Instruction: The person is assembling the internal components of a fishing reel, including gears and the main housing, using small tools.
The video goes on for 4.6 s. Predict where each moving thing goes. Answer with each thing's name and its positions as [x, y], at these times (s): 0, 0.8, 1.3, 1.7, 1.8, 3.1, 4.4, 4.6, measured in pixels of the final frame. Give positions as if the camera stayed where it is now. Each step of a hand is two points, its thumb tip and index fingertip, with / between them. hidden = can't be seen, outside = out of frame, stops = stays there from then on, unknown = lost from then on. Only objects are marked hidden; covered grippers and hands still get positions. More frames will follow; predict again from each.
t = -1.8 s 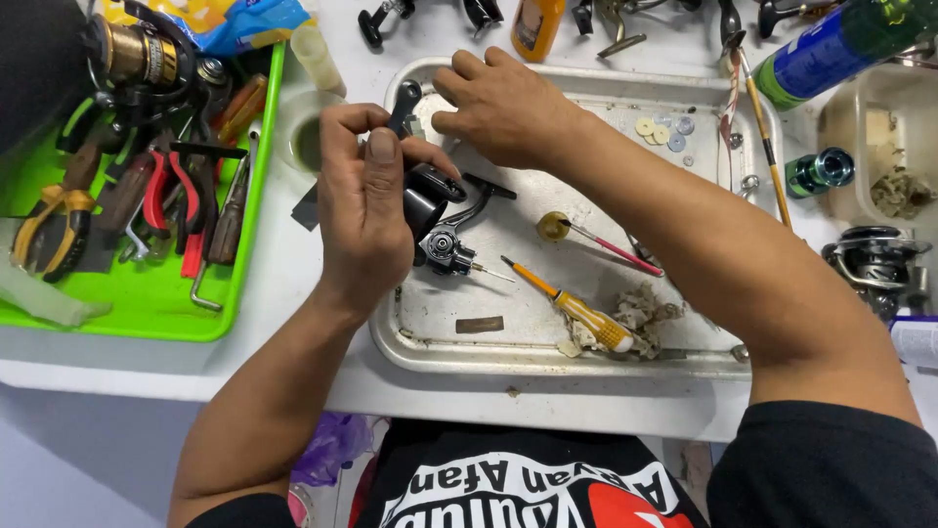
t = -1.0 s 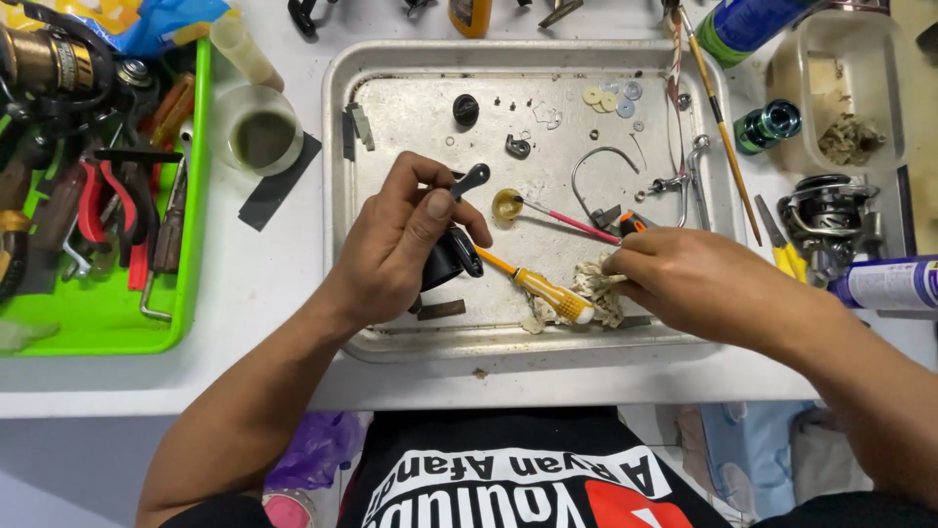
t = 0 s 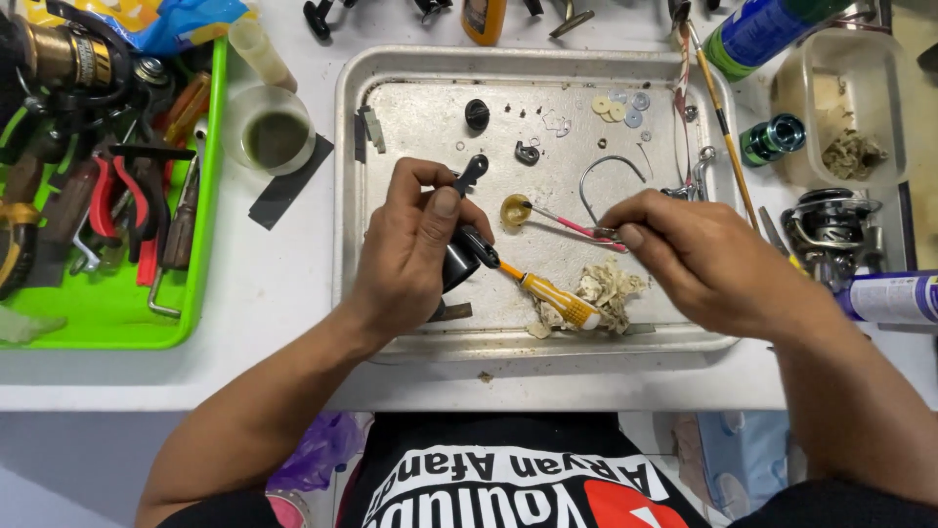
black reel rotor: [460, 260] [476, 290] [477, 291] [478, 292] [478, 292] [485, 287] stops
small black bail arm lever: [471, 173] [501, 206] [505, 208] [506, 211] [506, 211] [505, 217] stops
metal tweezers: [604, 235] [520, 278] [522, 279] [523, 282] [523, 282] [531, 288] stops
left hand: [454, 197]/[457, 194] [480, 218]/[482, 232] [483, 220]/[485, 234] [485, 222]/[489, 236] [486, 222]/[489, 236] [483, 240]/[483, 235] [487, 246]/[483, 238] [488, 248]/[484, 236]
right hand: [624, 237]/[603, 226] [553, 267]/[531, 259] [555, 275]/[530, 264] [556, 276]/[535, 267] [558, 276]/[534, 268] [551, 280]/[543, 279] stops

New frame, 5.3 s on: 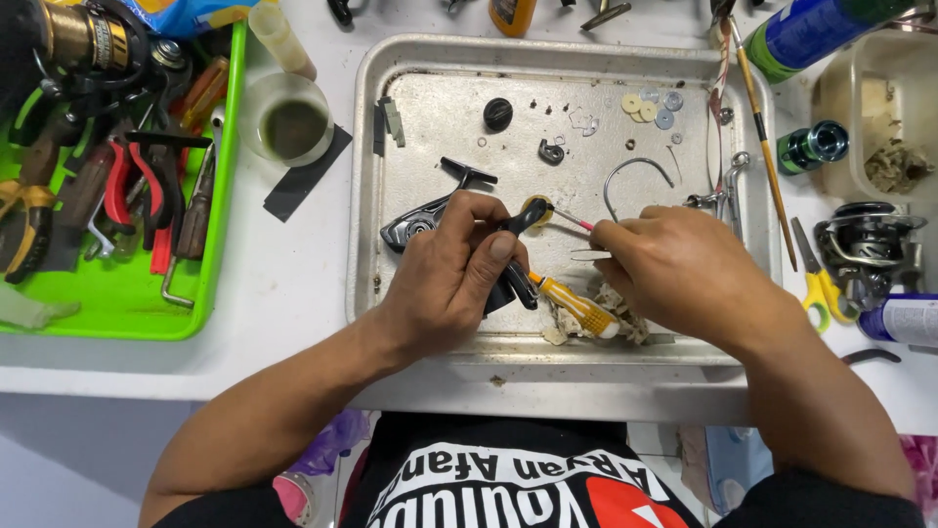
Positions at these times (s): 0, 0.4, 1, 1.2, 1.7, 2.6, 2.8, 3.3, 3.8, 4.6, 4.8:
black reel rotor: [507, 287] [508, 287] [505, 282] [508, 280] [528, 236] [510, 249] [509, 259] [513, 256] [512, 225] [524, 223] [522, 223]
small black bail arm lever: [529, 216] [530, 214] [528, 207] [531, 203] [576, 114] [568, 149] [574, 176] [566, 180] [594, 142] [582, 183] [575, 186]
metal tweezers: [592, 255] [583, 265] [582, 264] [582, 269] [597, 276] stops
left hand: [507, 240]/[503, 231] [506, 234]/[511, 227] [507, 222]/[515, 222] [511, 218]/[519, 218] [539, 136]/[546, 150] [534, 138]/[556, 186] [546, 159]/[589, 191] [555, 165]/[552, 202] [536, 145]/[541, 164] [565, 231]/[538, 171] [562, 229]/[536, 170]
right hand: [604, 265]/[613, 254] [603, 279]/[605, 263] [585, 270]/[600, 249] [582, 260]/[601, 238] [673, 138]/[629, 95] [583, 166]/[569, 117] [584, 186]/[567, 147] [576, 188]/[579, 167] [616, 159]/[601, 128] [594, 179]/[587, 168] [590, 179]/[584, 171]

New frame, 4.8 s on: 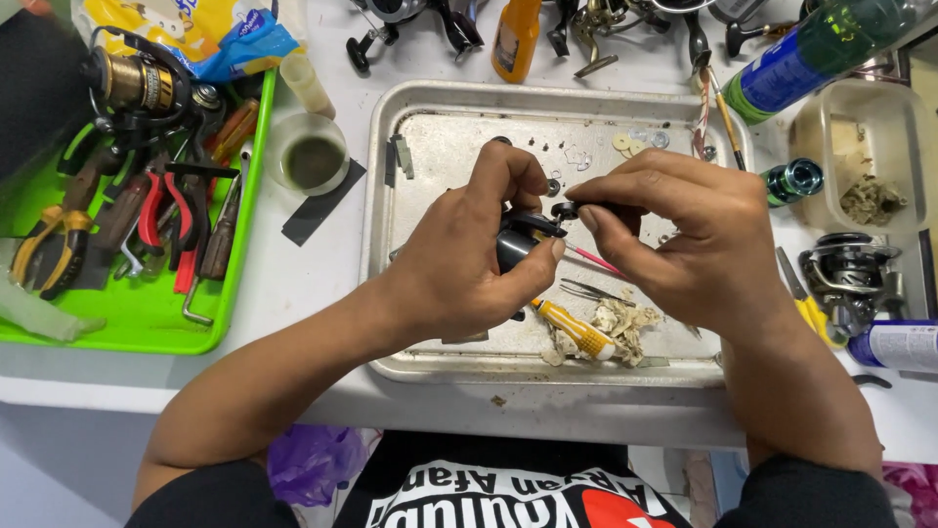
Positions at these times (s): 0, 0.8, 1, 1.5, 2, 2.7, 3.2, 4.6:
small black bail arm lever: [567, 210] [563, 217] [562, 219] [559, 219] [558, 214] [558, 217] [552, 214] [538, 228]
left hand: [556, 247]/[532, 196] [553, 249]/[533, 196] [553, 247]/[533, 195] [549, 245]/[530, 195] [555, 239]/[545, 200] [547, 216]/[549, 204] [540, 214]/[536, 215] [539, 240]/[542, 221]
right hand: [581, 203]/[575, 196] [574, 210]/[569, 199] [573, 212]/[566, 202] [567, 226]/[562, 207] [575, 226]/[578, 207] [573, 224]/[571, 209] [560, 230]/[567, 215] [556, 247]/[557, 223]

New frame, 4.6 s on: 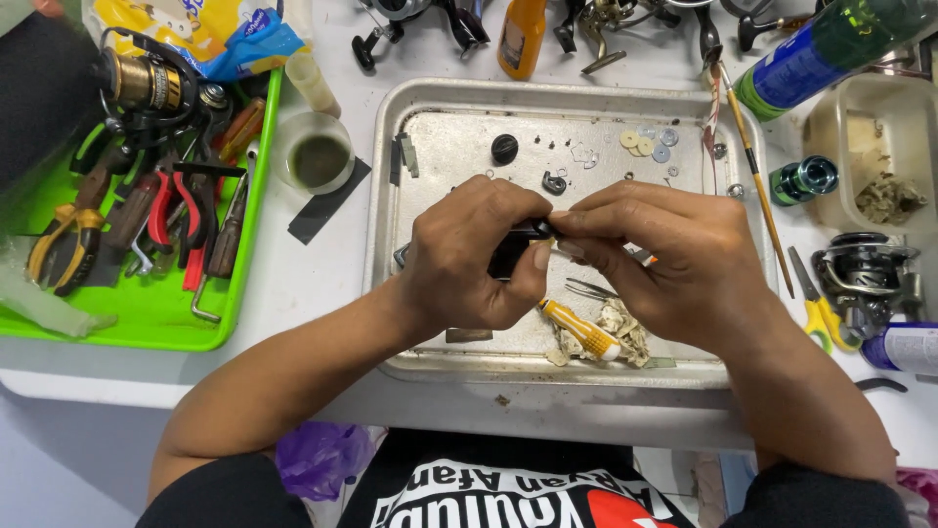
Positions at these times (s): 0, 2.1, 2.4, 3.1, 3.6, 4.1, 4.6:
black reel rotor: [510, 249] [464, 235] [456, 256] [452, 262] [465, 271] [463, 263] [452, 259]
small black bail arm lever: [539, 229] [519, 231] [506, 252] [501, 257] [517, 273] [516, 272] [508, 269]
yellow screwdriver: [572, 323] [572, 323] [572, 323] [572, 323] [572, 323] [572, 323] [553, 302]
left hand: [541, 241]/[544, 222] [499, 222]/[498, 215] [492, 244]/[489, 235] [489, 247]/[485, 238] [504, 262]/[511, 251] [494, 258]/[508, 248] [487, 249]/[500, 244]
right hand: [558, 248]/[559, 224] outside/[937, 228] [585, 144]/[585, 134] [542, 140]/[550, 138] [580, 283]/[577, 275] [710, 233]/[718, 224] [553, 312]/[566, 299]

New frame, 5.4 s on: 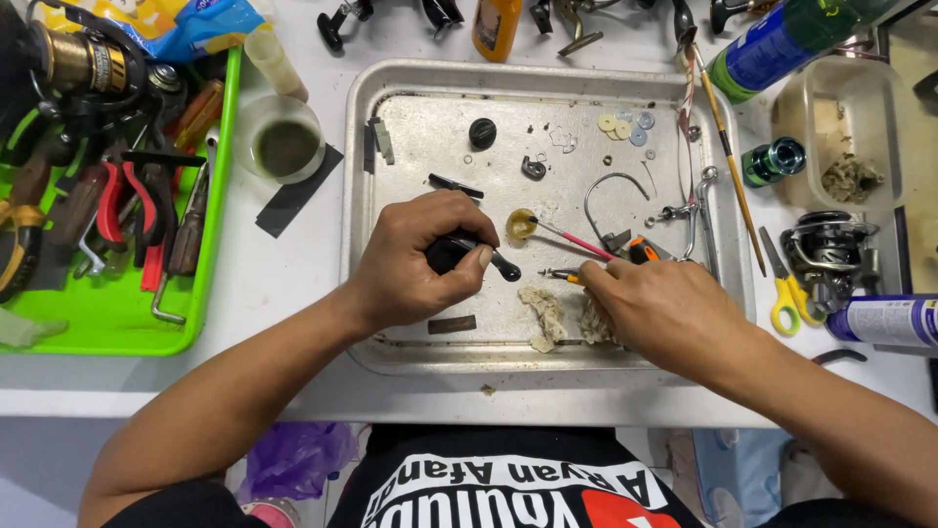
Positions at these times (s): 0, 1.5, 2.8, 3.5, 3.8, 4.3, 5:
black reel rotor: [451, 254] [486, 310] [487, 322] [487, 317] [441, 255] stops
small black bail arm lever: [504, 267] [530, 339] [530, 349] [526, 340] [492, 272] stops
yellow screwdriver: [583, 280] [576, 298] [579, 297] [583, 287] [587, 231] [545, 224] [529, 223]
left hand: [485, 249]/[497, 246] [513, 321]/[526, 314] [517, 333]/[528, 325] [513, 325]/[522, 314] [473, 258]/[482, 248] [473, 250]/[476, 237] [474, 257]/[478, 240]
right hand: [604, 292]/[605, 287] [584, 298]/[590, 294] [597, 306]/[587, 290] [593, 305]/[581, 279] [598, 246]/[603, 232] [588, 231]/[578, 228] [560, 233]/[569, 235]

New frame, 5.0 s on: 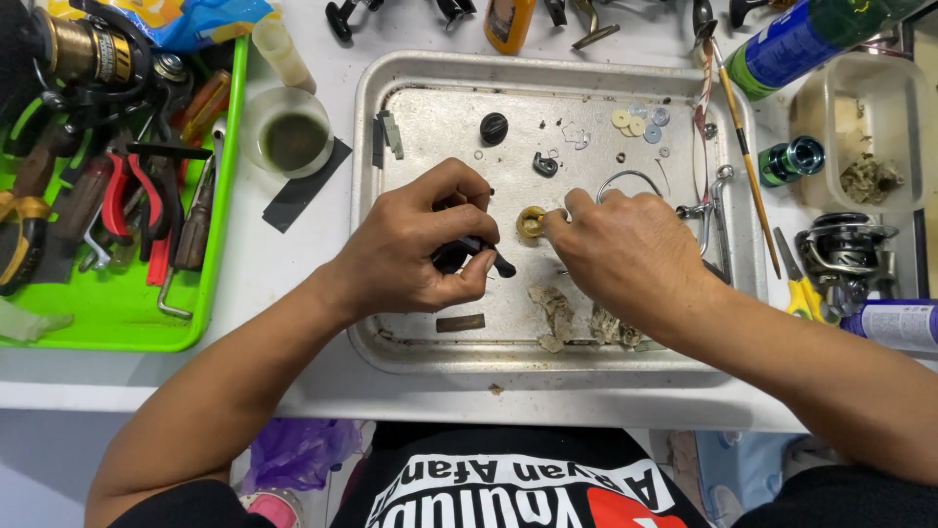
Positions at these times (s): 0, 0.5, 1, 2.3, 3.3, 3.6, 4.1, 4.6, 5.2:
black reel rotor: [456, 254] [455, 255] [458, 258] [469, 299] [474, 291] [479, 288] [465, 268] [450, 248] [440, 238]
small black bail arm lever: [503, 265] [502, 265] [505, 269] [514, 313] [514, 301] [511, 297] [522, 307] [499, 260] [494, 256]
yellow screwdriver: [544, 220] [543, 221] [568, 223] [607, 302] [557, 295] [591, 280] [554, 303] [588, 230] [589, 284]
left hand: [487, 254]/[492, 237] [488, 255]/[494, 236] [489, 260]/[495, 242] [500, 301]/[509, 285] [501, 290]/[502, 277] [501, 287]/[502, 274] [511, 293]/[500, 293] [482, 250]/[489, 236] [478, 237]/[491, 228]
right hand: [573, 230]/[582, 233] [576, 232]/[581, 235] [600, 240]/[599, 232] [614, 302]/[585, 294] [617, 293]/[601, 306] [589, 271]/[587, 285] [559, 312]/[596, 321] [598, 247]/[574, 258] [570, 306]/[570, 270]

